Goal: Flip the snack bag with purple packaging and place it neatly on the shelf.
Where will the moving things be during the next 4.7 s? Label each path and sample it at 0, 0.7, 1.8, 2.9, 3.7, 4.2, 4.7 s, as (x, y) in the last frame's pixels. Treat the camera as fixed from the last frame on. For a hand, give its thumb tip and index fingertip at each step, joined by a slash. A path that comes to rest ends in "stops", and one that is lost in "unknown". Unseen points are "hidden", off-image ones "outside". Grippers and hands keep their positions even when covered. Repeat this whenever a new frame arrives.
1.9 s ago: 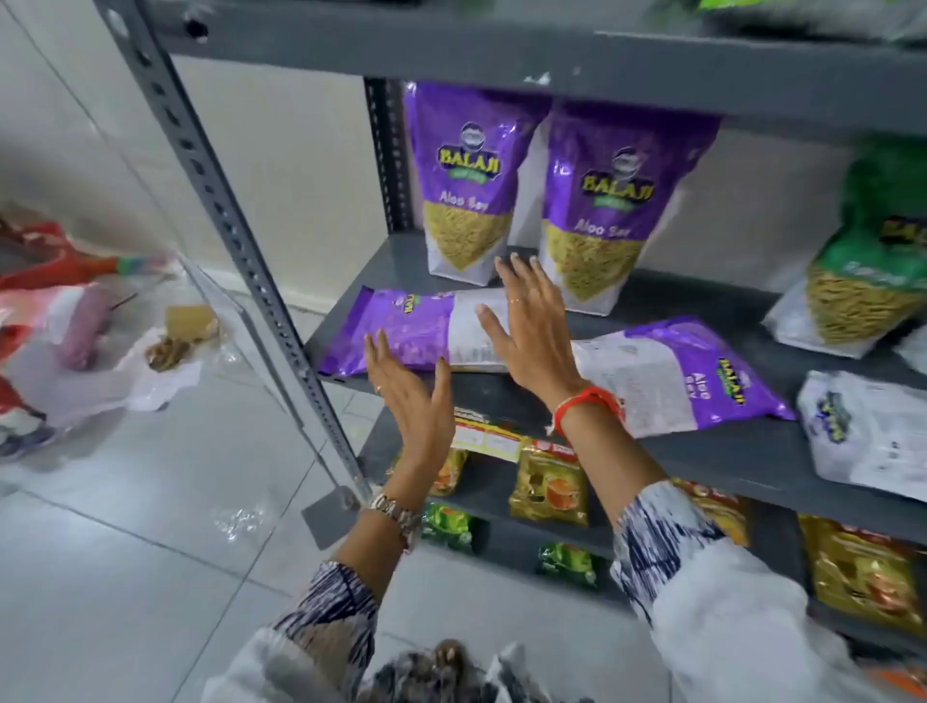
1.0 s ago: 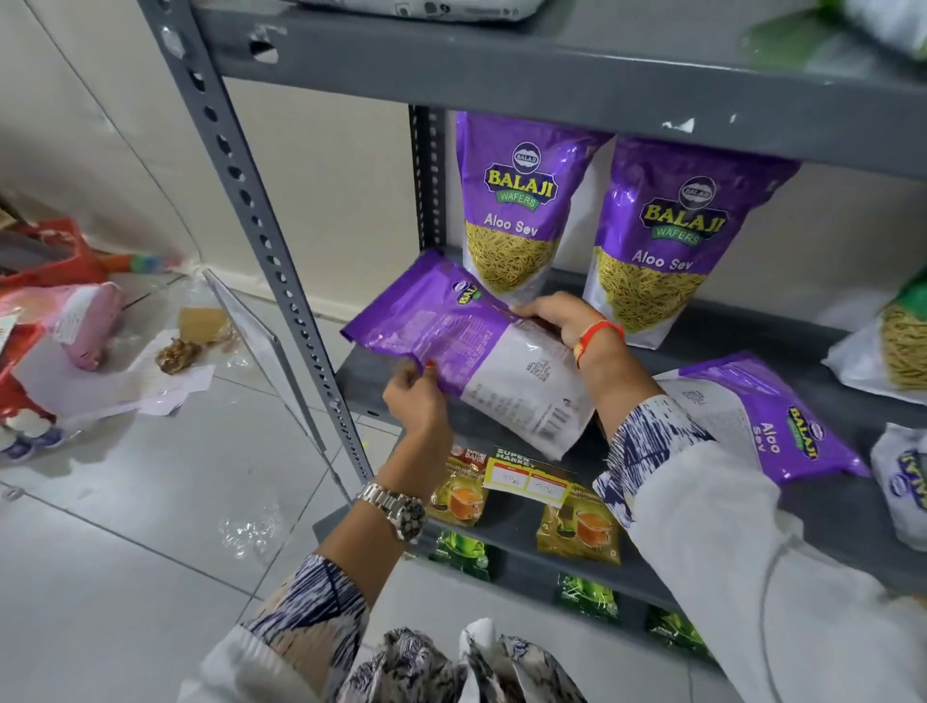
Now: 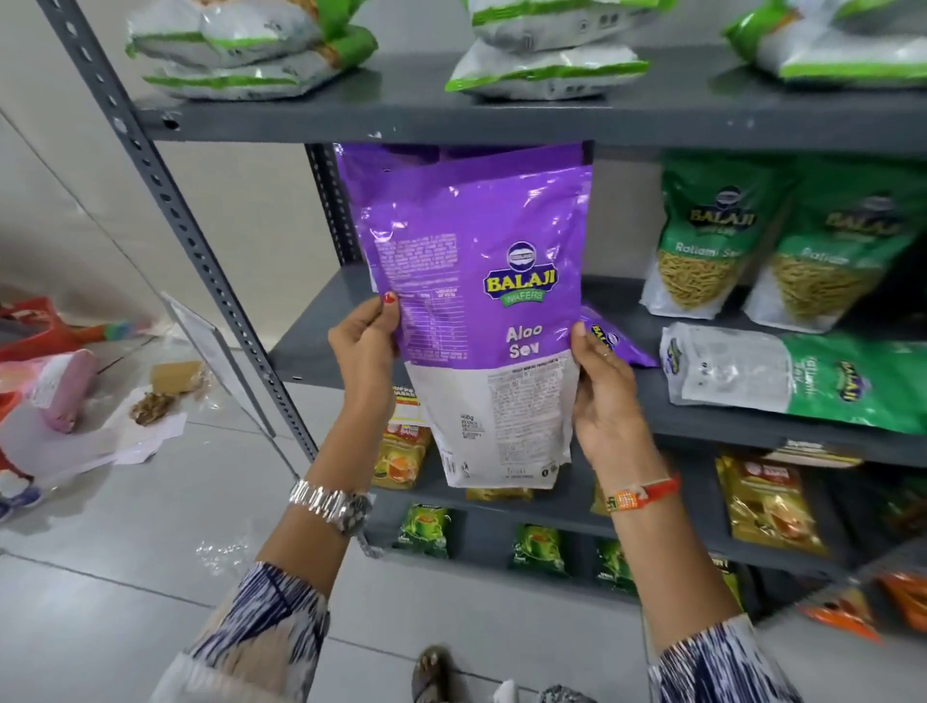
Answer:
purple Balaji Aloo Sev snack bag: (482, 312) (529, 342) (498, 340) (353, 261) stops
purple Balaji Aloo Sev snack bag: (611, 341) (611, 341) (611, 341) (611, 341) (560, 366) (552, 375) (574, 327)
left hand: (397, 303)/(409, 315) (520, 297)/(510, 328) (458, 290)/(468, 297) (351, 305)/(348, 285) (506, 298)/(505, 296) (523, 322)/(518, 331) (515, 335)/(521, 343)
right hand: (566, 330)/(555, 330) (523, 372)/(523, 375) (530, 350)/(538, 349) (363, 277)/(386, 276) (557, 343)/(577, 379) (581, 385)/(579, 378) (644, 339)/(644, 339)

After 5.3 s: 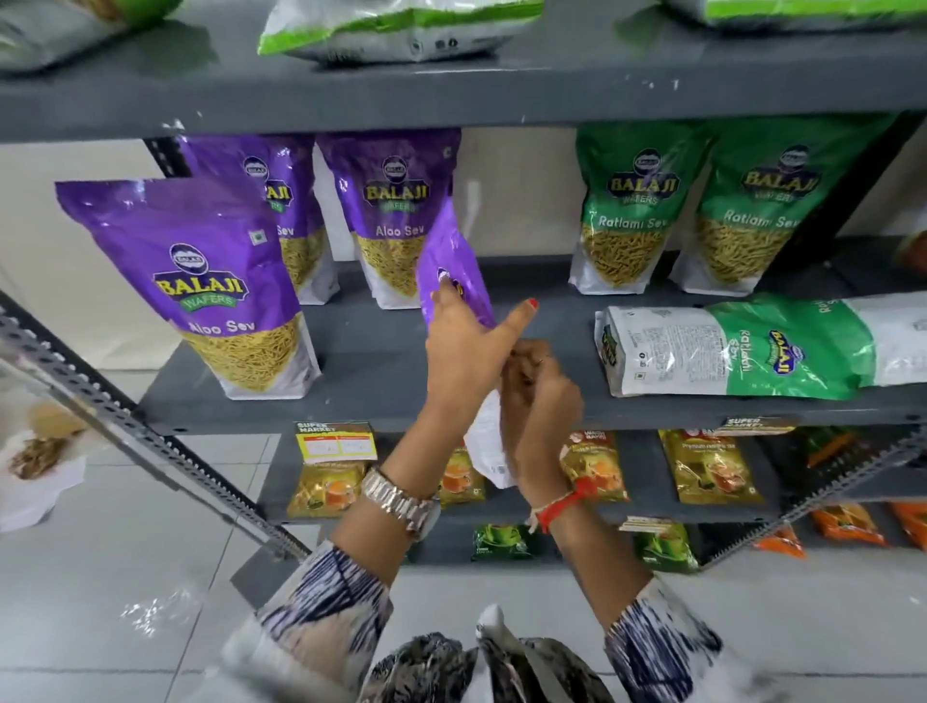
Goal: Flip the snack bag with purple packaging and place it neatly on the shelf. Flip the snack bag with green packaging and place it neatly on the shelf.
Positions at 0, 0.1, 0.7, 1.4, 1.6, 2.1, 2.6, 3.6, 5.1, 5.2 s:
purple Balaji Aloo Sev snack bag: (463, 326) (469, 325) (490, 321) (462, 307) (431, 282) (391, 300) (382, 296) (348, 312) stops
green Balaji Ratlami Sev snack bag: (731, 349) (731, 349) (731, 349) (731, 349) (731, 349) (731, 349) (731, 349) (706, 357) (745, 387) (756, 390)
left hand: (528, 297)/(466, 290) (501, 291)/(468, 292) (436, 277)/(453, 279) (393, 327)/(402, 327) (412, 377)/(395, 343) (368, 372)/(352, 340) (370, 367)/(334, 332) (678, 301)/(659, 314) (771, 326)/(725, 328) (752, 323)/(720, 336)
right hand: (508, 346)/(506, 347) (499, 360)/(491, 361) (528, 349)/(520, 337) (496, 323)/(492, 331) (459, 304)/(459, 308) (394, 310)/(412, 302) (435, 332)/(461, 313) (722, 387)/(709, 394) (744, 404)/(734, 407) (723, 412)/(727, 411)

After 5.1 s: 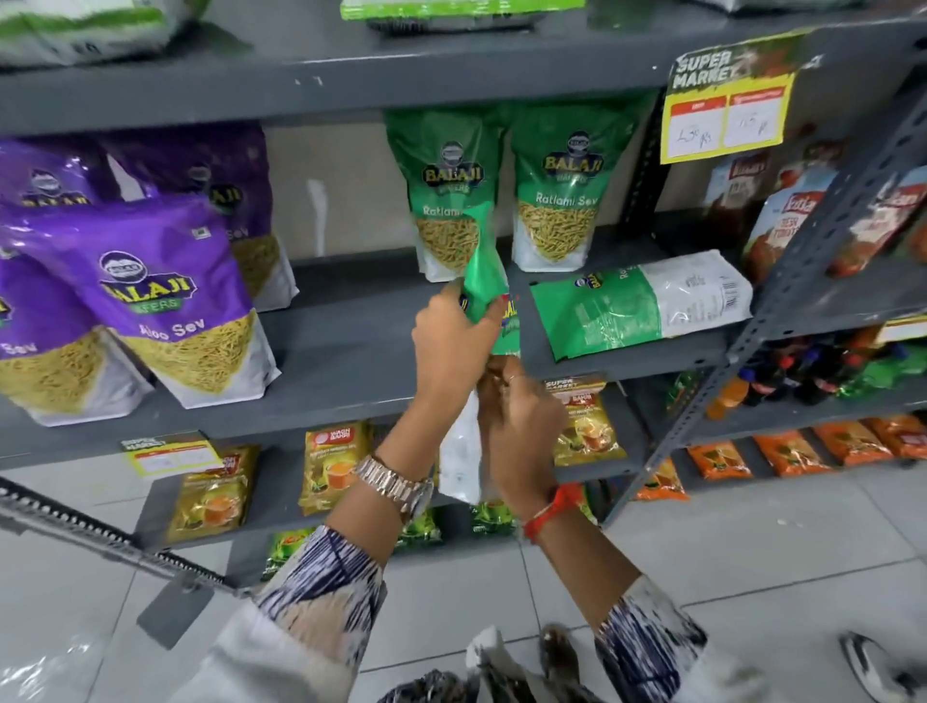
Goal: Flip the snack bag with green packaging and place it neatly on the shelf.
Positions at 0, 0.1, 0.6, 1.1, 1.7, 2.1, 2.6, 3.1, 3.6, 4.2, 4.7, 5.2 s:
green Balaji Ratlami Sev snack bag: (482, 348) (499, 349) (509, 337) (496, 312) (492, 248) (483, 251) stops
green Balaji Ratlami Sev snack bag: (645, 303) (645, 303) (645, 303) (645, 303) (645, 303) (645, 303) (645, 303) (653, 300) (649, 254) (642, 312) (663, 292) (651, 349)
left hand: (503, 291)/(480, 298) (495, 291)/(484, 305) (445, 265)/(473, 276) (394, 231)/(437, 247) (475, 335)/(449, 292) (475, 324)/(439, 285) (576, 349)/(571, 348) (590, 350)/(598, 343) (621, 307)/(598, 280) (564, 274)/(552, 250) (720, 294)/(643, 283) (605, 321)/(603, 325)
right hand: (482, 363)/(485, 367) (478, 373)/(486, 372) (548, 352)/(543, 335) (538, 312)/(540, 367) (530, 248)/(516, 264) (524, 256)/(522, 267) (641, 245)/(621, 232) (634, 263)/(647, 272) (676, 228)/(677, 230) (715, 332)/(711, 334) (704, 354)/(696, 344) (739, 328)/(749, 317)

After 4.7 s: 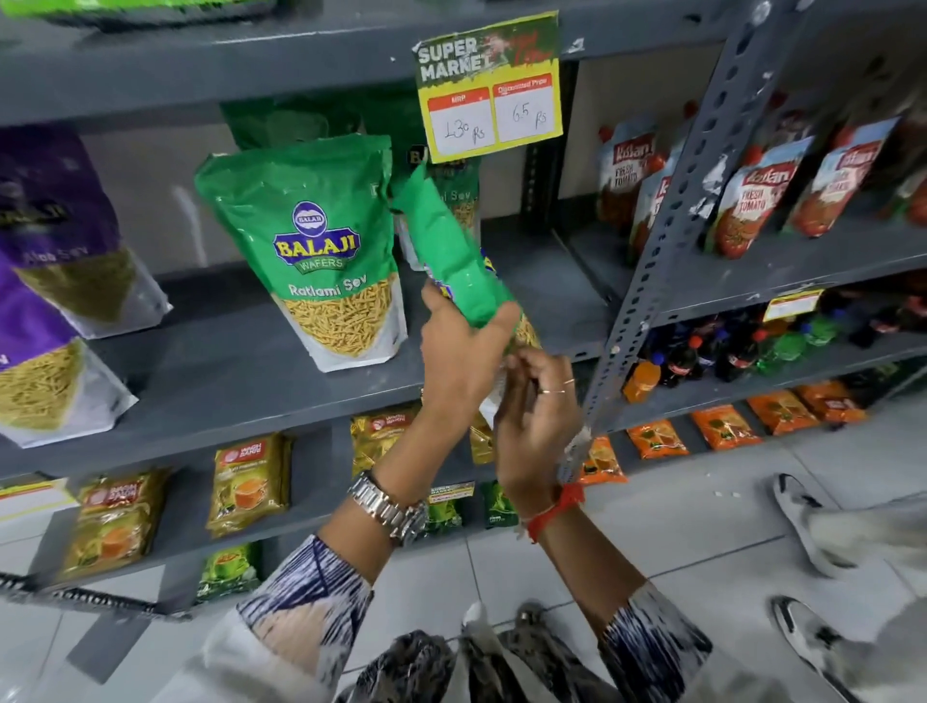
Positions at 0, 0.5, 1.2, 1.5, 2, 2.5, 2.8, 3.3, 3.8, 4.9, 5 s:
green Balaji Ratlami Sev snack bag: (471, 297) (476, 356) (487, 315) (482, 314) (501, 264) (475, 233) (478, 237) (489, 232) (490, 236) (508, 244) (508, 244)
left hand: (516, 298)/(465, 287) (427, 329)/(432, 332) (402, 292)/(415, 325) (391, 302)/(396, 340) (462, 294)/(439, 274) (465, 301)/(413, 262) (423, 275)/(430, 267) (426, 280)/(439, 288) (435, 300)/(443, 292) (267, 338)/(262, 337) (256, 317)/(255, 313)
right hand: (517, 360)/(514, 349) (560, 328)/(569, 316) (522, 365)/(513, 352) (519, 371)/(508, 352) (527, 312)/(526, 298) (495, 272)/(495, 256) (524, 170)/(520, 165) (542, 152)/(540, 139) (548, 243)/(517, 241) (399, 334)/(396, 326) (388, 312)/(404, 308)

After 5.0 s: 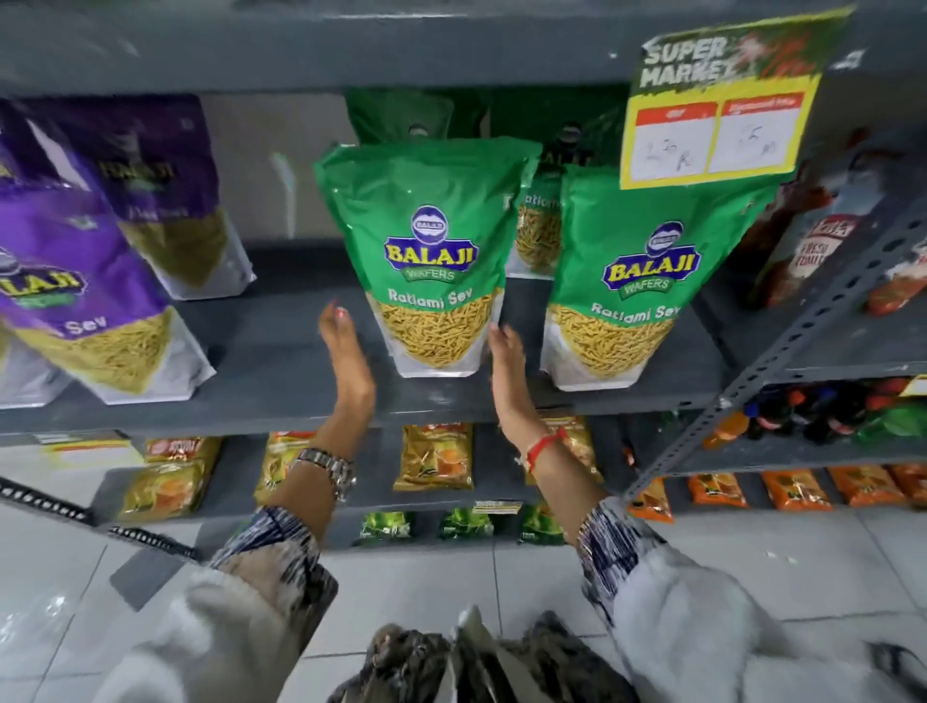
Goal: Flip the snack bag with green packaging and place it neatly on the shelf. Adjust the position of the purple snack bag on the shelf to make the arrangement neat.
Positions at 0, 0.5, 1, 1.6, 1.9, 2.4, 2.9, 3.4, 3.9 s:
purple Balaji Aloo Sev snack bag: (20, 370) (20, 370) (20, 370) (20, 370) (20, 370) (20, 370) (20, 370) (20, 370) outside
purple Balaji Aloo Sev snack bag: (72, 297) (72, 297) (72, 297) (72, 297) (72, 297) (97, 295) (75, 300) stops
green Balaji Ratlami Sev snack bag: (432, 257) (437, 276) (444, 279) (456, 277) stops
left hand: (348, 312)/(344, 305) (382, 320)/(403, 311) (386, 318)/(399, 306) (169, 421)/(176, 411) (40, 381)/(51, 366) (50, 344)/(89, 336) (30, 350)/(53, 341) outside outside
right hand: (485, 327)/(497, 321) (492, 326)/(504, 320) (494, 329)/(493, 325) (344, 414)/(342, 423) (187, 347)/(200, 335) (171, 329)/(174, 323) (163, 334)/(187, 330) outside/(21, 365) outside/(18, 339)

